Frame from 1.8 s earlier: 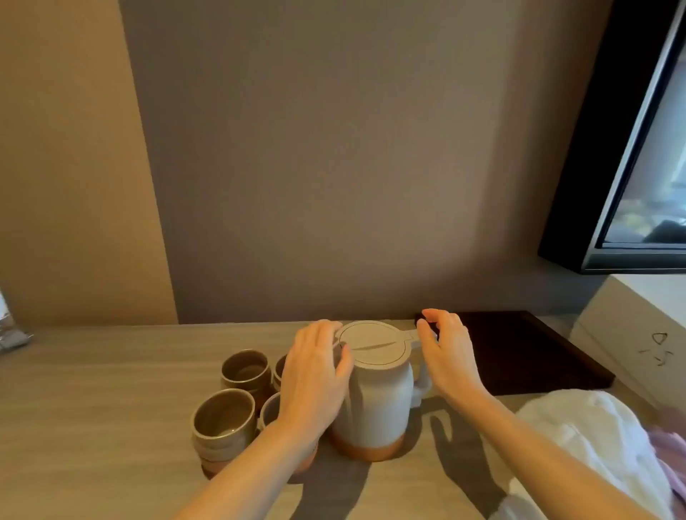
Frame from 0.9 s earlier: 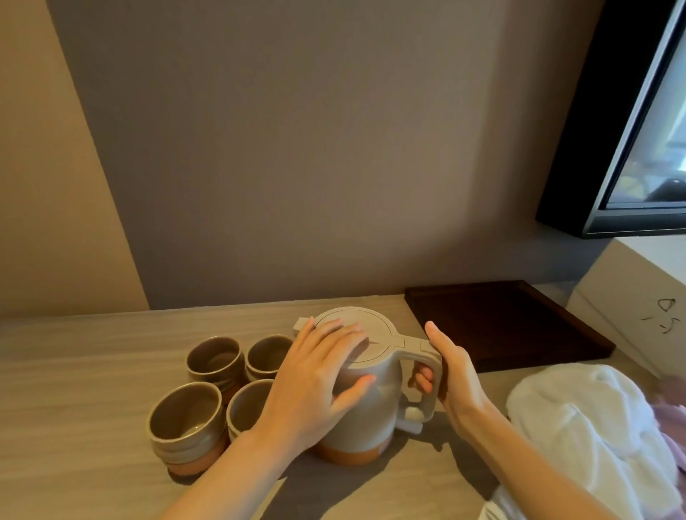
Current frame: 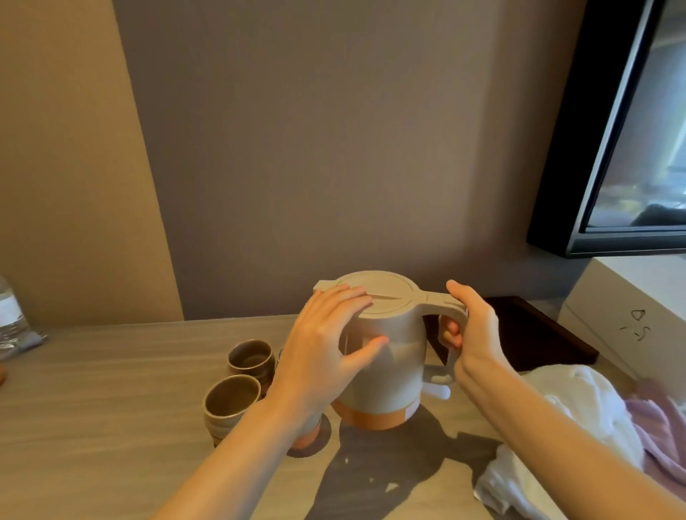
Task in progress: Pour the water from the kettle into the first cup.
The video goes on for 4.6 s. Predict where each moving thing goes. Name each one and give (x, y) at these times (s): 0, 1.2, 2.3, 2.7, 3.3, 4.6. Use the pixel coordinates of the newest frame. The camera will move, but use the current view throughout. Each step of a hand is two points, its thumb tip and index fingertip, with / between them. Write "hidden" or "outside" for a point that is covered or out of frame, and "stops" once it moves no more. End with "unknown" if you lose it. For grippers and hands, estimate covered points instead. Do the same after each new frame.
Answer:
gray kettle with orange base: (377, 350) (390, 383) (385, 390) (385, 404) (390, 407) (391, 402)
ceramic cup with orange base: (301, 426) (301, 413) (276, 364) (279, 372) (285, 378) (285, 385)
left hand: (387, 336)/(374, 291) (326, 415)/(288, 386) (308, 379)/(282, 314) (312, 398)/(294, 321) (323, 399)/(300, 328) (325, 398)/(294, 341)
right hand: (447, 283)/(445, 309) (464, 300)/(455, 324) (441, 284)/(439, 315) (427, 291)/(426, 321) (424, 294)/(424, 322) (417, 288)/(418, 313)

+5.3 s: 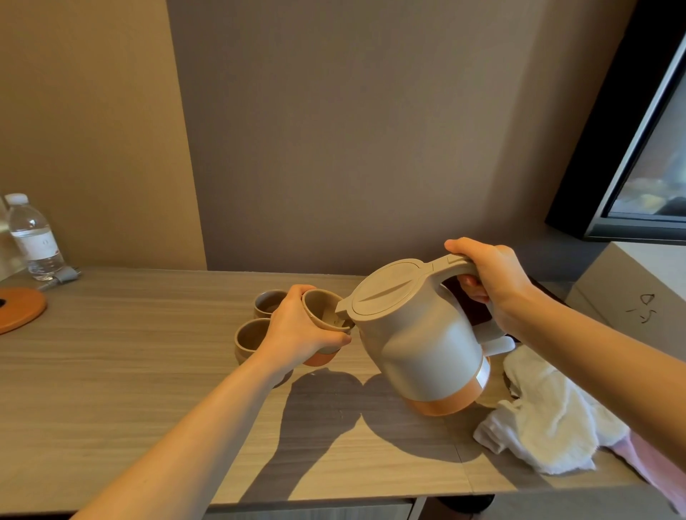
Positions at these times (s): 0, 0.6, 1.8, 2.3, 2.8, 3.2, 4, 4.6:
gray kettle with orange base: (419, 337) (421, 336) (422, 340) (423, 340) (423, 343) (418, 341) (418, 360) (414, 366)
ceramic cup with orange base: (320, 325) (324, 327) (331, 340) (333, 342) (335, 340) (336, 334) (333, 355) (331, 355)
left hand: (354, 338)/(321, 290) (356, 335)/(321, 292) (361, 344)/(318, 300) (363, 346)/(321, 304) (363, 342)/(322, 302) (363, 333)/(320, 296) (359, 358)/(318, 326) (356, 365)/(303, 319)
right hand: (447, 241)/(447, 266) (445, 242)/(445, 264) (440, 244)/(445, 270) (442, 247)/(445, 272) (452, 252)/(451, 276) (466, 261)/(458, 285) (465, 281)/(457, 302) (460, 287)/(451, 311)

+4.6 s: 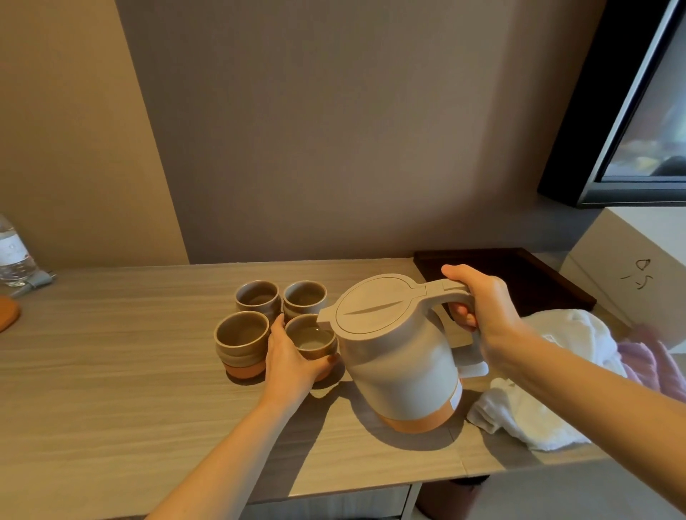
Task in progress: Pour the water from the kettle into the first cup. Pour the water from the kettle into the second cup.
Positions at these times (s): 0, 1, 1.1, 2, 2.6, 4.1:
gray kettle with orange base: (399, 353) (375, 368) (374, 367) (368, 370) (369, 375) (359, 377)
ceramic cup with orange base: (313, 346) (285, 347) stops
ceramic cup with orange base: (242, 344) (243, 344) (244, 344) (253, 380) (259, 369) (255, 386)
left hand: (342, 354)/(285, 310) (268, 350)/(219, 321) (273, 353)/(228, 323) (288, 394)/(241, 346) (301, 395)/(257, 329) (300, 411)/(252, 355)
right hand: (444, 267)/(435, 292) (415, 278)/(412, 312) (413, 278)/(412, 313) (401, 278)/(402, 314) (399, 281)/(406, 319) (370, 280)/(384, 319)

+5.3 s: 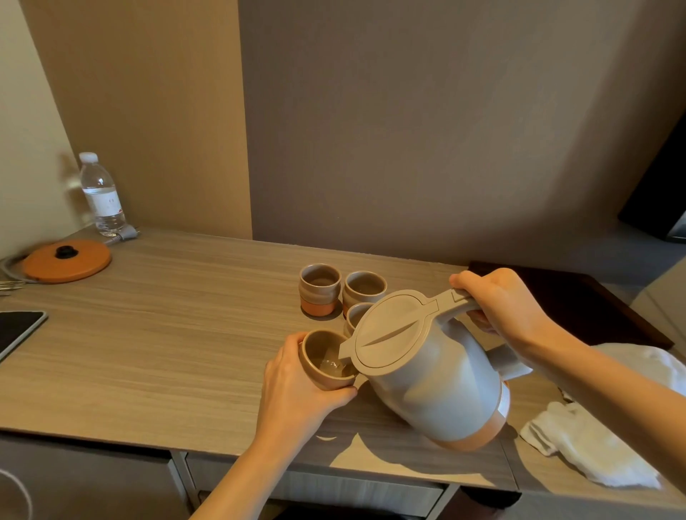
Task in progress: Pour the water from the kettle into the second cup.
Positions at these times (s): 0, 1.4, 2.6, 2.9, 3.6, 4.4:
gray kettle with orange base: (430, 369) (425, 369) (426, 369) (434, 371) (455, 374) (455, 360)
ceramic cup with orange base: (325, 363) (321, 372) (323, 374) (332, 371) (331, 359) (315, 328)
left hand: (362, 393)/(320, 336) (360, 402)/(314, 345) (362, 401)/(313, 345) (371, 397)/(321, 341) (364, 369)/(313, 325) (343, 340)/(299, 305)
right hand: (449, 276)/(472, 315) (440, 279)/(464, 315) (445, 279)/(465, 318) (466, 282)/(481, 322) (507, 288)/(503, 324) (519, 288)/(511, 318)

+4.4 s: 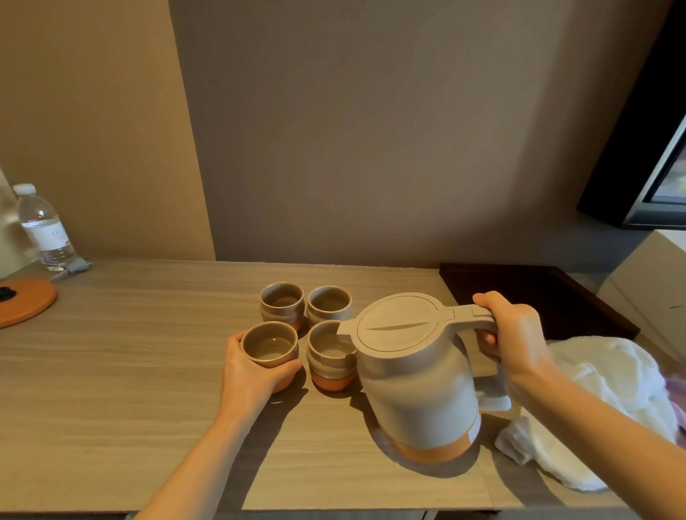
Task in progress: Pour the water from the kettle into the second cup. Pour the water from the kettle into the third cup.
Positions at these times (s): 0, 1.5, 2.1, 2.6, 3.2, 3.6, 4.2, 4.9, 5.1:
gray kettle with orange base: (416, 377) (416, 370) (418, 370) (415, 393) (419, 419) (409, 414) (394, 409) (378, 409) (376, 408)
ceramic cup with orange base: (329, 307) (331, 306) (331, 276) (308, 283) (273, 420) (292, 402) (276, 394) (265, 402) (263, 403)
left hand: (304, 364)/(256, 330) (350, 319)/(320, 296) (349, 280)/(325, 252) (332, 275)/(301, 243) (310, 427)/(277, 369) (329, 428)/(297, 355) (316, 427)/(284, 348) (306, 436)/(276, 367) (305, 438)/(275, 369)
right hand: (474, 295)/(468, 328) (471, 292)/(474, 329) (471, 295)/(472, 331) (469, 309)/(469, 349) (476, 323)/(473, 365) (458, 315)/(465, 361) (428, 307)/(435, 351) (394, 301)/(420, 340) (388, 299)/(414, 337)

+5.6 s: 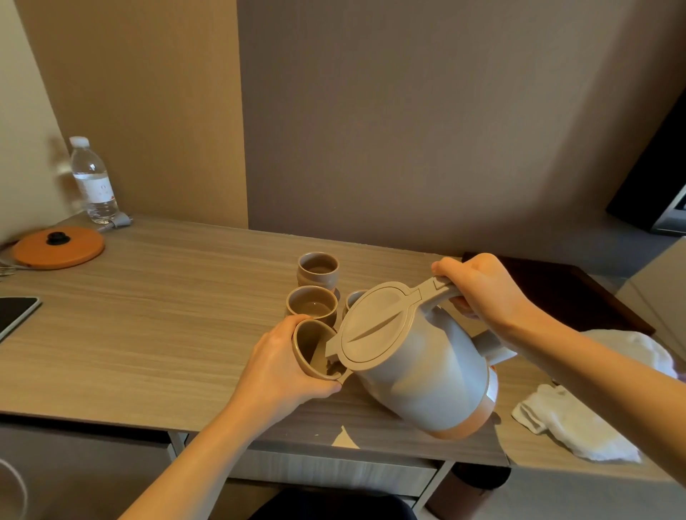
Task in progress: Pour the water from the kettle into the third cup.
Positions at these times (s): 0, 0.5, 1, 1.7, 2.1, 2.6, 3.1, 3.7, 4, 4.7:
gray kettle with orange base: (418, 360) (417, 360) (416, 359) (414, 360) (412, 360) (411, 359) (409, 359) stops
ceramic cup with orange base: (312, 354) (311, 355) (310, 358) (309, 360) (308, 361) (308, 362) (305, 363) stops
left hand: (346, 387)/(323, 324) (344, 386)/(321, 325) (345, 390)/(322, 328) (344, 393)/(322, 334) (342, 392)/(320, 332) (342, 392)/(318, 333) (338, 393)/(314, 333) stops
right hand: (432, 266)/(453, 299) (429, 267)/(453, 299) (427, 267)/(451, 299) (423, 269)/(453, 297) (421, 267)/(446, 299) (417, 268)/(436, 300) (411, 266)/(433, 301) (411, 265)/(435, 298) (408, 265)/(432, 301) (406, 266)/(430, 300)

